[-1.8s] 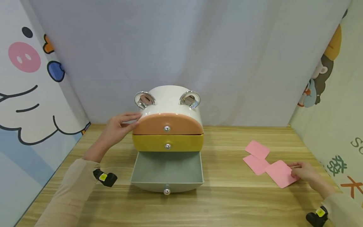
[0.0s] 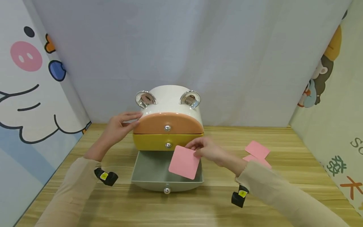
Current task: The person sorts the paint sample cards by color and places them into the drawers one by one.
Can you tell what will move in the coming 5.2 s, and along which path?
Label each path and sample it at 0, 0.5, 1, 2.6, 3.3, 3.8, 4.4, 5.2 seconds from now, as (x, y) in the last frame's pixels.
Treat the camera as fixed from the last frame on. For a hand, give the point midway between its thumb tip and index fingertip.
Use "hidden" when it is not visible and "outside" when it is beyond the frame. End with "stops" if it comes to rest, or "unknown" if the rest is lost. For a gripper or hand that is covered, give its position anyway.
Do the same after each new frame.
pink paint sample card: (185, 162) (170, 169) (165, 173) (167, 175) stops
pink paint sample card: (256, 161) (256, 161) (256, 161) (256, 161) (254, 163) (250, 165) (245, 159) (198, 160)
right hand: (189, 150) (173, 157) (167, 163) (259, 155) (250, 165) (254, 161) (248, 152) (204, 148)

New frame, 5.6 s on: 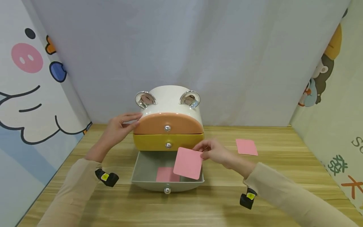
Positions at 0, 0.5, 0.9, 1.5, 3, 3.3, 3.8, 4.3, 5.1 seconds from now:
pink paint sample card: (188, 163) (180, 171) (178, 172) stops
pink paint sample card: (247, 147) (247, 147) (247, 147) (247, 147) (245, 146) (246, 150) (244, 154) (236, 150) (192, 164)
right hand: (195, 152) (186, 159) (184, 159) (197, 148) (239, 144) (240, 146) (240, 144) (232, 139) (193, 150)

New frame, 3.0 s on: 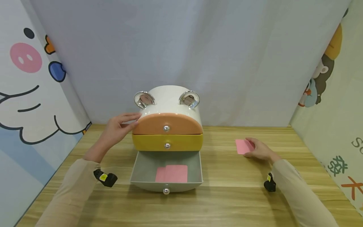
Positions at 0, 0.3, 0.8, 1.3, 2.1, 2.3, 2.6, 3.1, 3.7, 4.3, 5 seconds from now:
pink paint sample card: (244, 147) (245, 150) (244, 155) (235, 150) (191, 164) (186, 167) (181, 171) (181, 173) (175, 173) stops
right hand: (238, 144) (239, 146) (240, 144) (231, 139) (193, 150) (187, 153) (181, 157) (181, 160) (178, 168) (169, 191) (164, 185)

